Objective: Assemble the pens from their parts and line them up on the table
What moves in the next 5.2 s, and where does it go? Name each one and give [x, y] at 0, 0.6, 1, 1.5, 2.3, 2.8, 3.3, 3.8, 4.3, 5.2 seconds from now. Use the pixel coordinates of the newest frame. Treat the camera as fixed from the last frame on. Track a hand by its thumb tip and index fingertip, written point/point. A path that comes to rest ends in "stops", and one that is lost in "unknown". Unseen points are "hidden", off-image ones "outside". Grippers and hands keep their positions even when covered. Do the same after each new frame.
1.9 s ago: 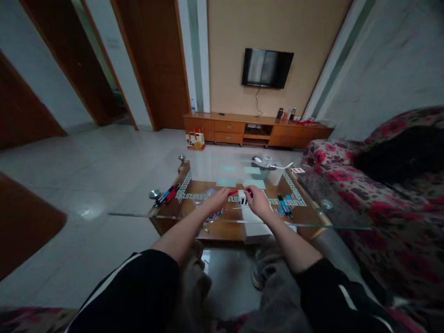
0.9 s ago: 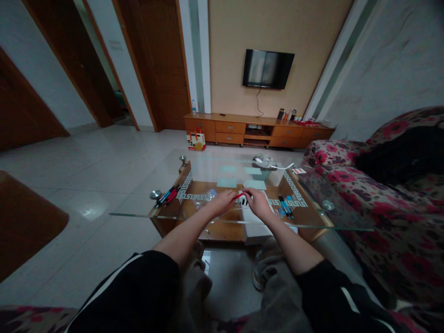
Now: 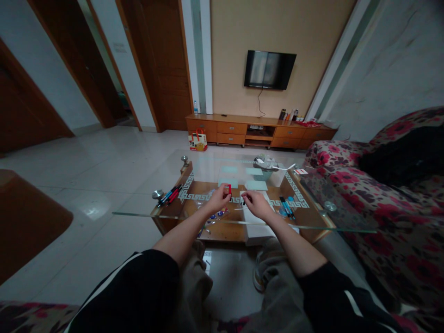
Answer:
red pen barrel: [230, 191] [228, 191] [228, 191] [229, 191] [229, 192] [228, 192] [229, 192] [230, 194] [232, 196] [235, 198]
thin ink refill: [239, 209] [239, 209] [240, 210] [242, 215] [242, 214] [244, 192] [247, 190] [248, 189] [249, 190] [244, 193]
left hand: [231, 196]/[231, 189] [230, 196]/[230, 186] [230, 197]/[230, 186] [230, 198]/[231, 187] [230, 198]/[231, 187] [230, 198]/[231, 186] [230, 198]/[232, 190] [231, 199]/[232, 199] [232, 201]/[234, 199] [238, 201]/[239, 202]
right hand: [245, 199]/[242, 198] [246, 212]/[242, 210] [246, 212]/[243, 212] [248, 214]/[248, 216] [247, 219]/[247, 218] [248, 193]/[249, 192] [250, 190]/[249, 190] [253, 187]/[253, 190] [255, 187]/[253, 187] [247, 191]/[246, 196]

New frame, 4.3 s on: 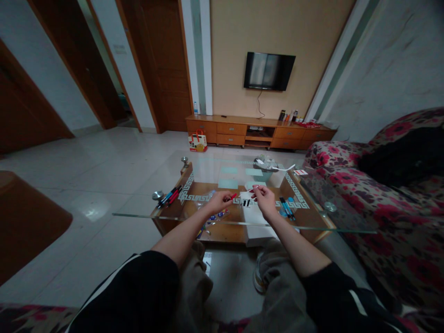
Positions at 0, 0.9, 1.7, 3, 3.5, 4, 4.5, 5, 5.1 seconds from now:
red pen barrel: [232, 197] [236, 199] [235, 199] [235, 211] [232, 210] stops
thin ink refill: [249, 191] [245, 194] [243, 196] [241, 198] [237, 196] stops
left hand: [232, 202]/[234, 200] [238, 202]/[239, 203] [239, 201]/[240, 203] [244, 205]/[244, 198] [240, 202]/[239, 198] stops
right hand: [255, 187]/[254, 188] [247, 191]/[246, 197] [246, 193]/[246, 200] [241, 199]/[242, 204] [255, 201]/[254, 202] [251, 208]/[251, 207] stops

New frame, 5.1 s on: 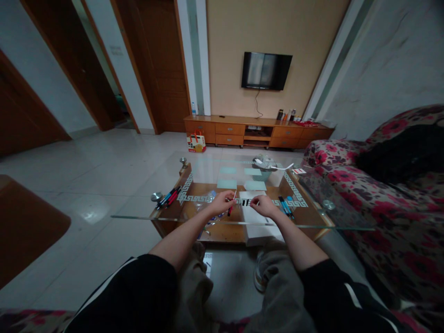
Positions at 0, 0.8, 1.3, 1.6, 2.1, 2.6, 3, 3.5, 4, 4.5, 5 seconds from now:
red pen barrel: [230, 210] [230, 211] [227, 212] [229, 208] [230, 206] [230, 206] [231, 205] [232, 204] [231, 201] stops
left hand: [237, 202]/[236, 200] [237, 204]/[238, 201] [237, 204]/[238, 202] [237, 205]/[238, 204] [237, 206]/[239, 205] [237, 206]/[239, 205] [238, 206]/[239, 206] [239, 206]/[239, 208] [237, 202]/[236, 204] stops
right hand: [251, 205]/[252, 206] [250, 195]/[248, 194] [248, 192]/[248, 191] [246, 193]/[246, 192] [246, 194]/[246, 193] [244, 197]/[245, 196] [242, 201]/[242, 199] [241, 203]/[240, 198] [253, 194]/[252, 188] [249, 202]/[246, 196] [249, 203]/[246, 198]

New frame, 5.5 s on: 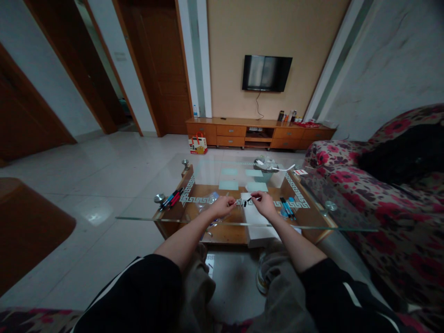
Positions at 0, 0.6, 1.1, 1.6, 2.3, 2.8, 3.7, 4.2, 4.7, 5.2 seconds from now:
black pen grip section: [249, 199] [246, 197] [245, 197] [242, 201] [240, 202] [240, 204] [240, 203] [240, 204] [240, 200] [235, 197]
right hand: [253, 198]/[252, 196] [250, 196]/[250, 194] [249, 197]/[249, 195] [247, 201]/[246, 200] [245, 199]/[245, 208] [244, 200]/[245, 205] [243, 201]/[245, 206] [242, 203]/[244, 206] [246, 197]/[246, 199] [249, 204]/[245, 203]

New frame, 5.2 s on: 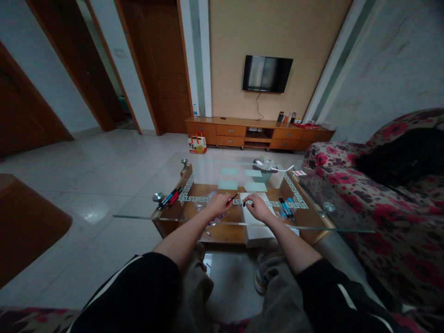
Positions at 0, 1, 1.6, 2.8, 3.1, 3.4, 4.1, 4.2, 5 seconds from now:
black pen cap: [244, 203] [242, 198] [242, 198] [242, 198] [240, 197] [239, 199] [244, 194] stops
left hand: [232, 202]/[231, 201] [234, 196]/[234, 197] [237, 201]/[236, 199] [237, 199]/[237, 200] [236, 201]/[235, 200] [236, 202]/[236, 200] [234, 200]/[232, 201] [234, 200]/[233, 201] [239, 205]/[242, 198]
right hand: [248, 204]/[244, 202] [246, 198]/[246, 195] [247, 196]/[246, 195] [245, 197]/[245, 200] [248, 194]/[245, 197] [243, 197]/[245, 199] [247, 194]/[248, 195] [246, 195]/[247, 195] [242, 201]/[242, 195]

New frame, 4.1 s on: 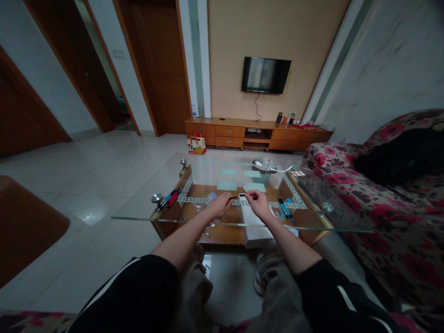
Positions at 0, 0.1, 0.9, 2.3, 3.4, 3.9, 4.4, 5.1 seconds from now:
black pen cap: [243, 195] [242, 196] [243, 198] [242, 205] [240, 202] stops
left hand: [233, 200]/[231, 202] [234, 201]/[232, 202] [239, 206]/[241, 199] [235, 205]/[234, 204] stops
right hand: [247, 195]/[247, 195] [246, 196]/[246, 196] [241, 201]/[241, 196] [245, 207]/[243, 206] [242, 202]/[241, 201] stops

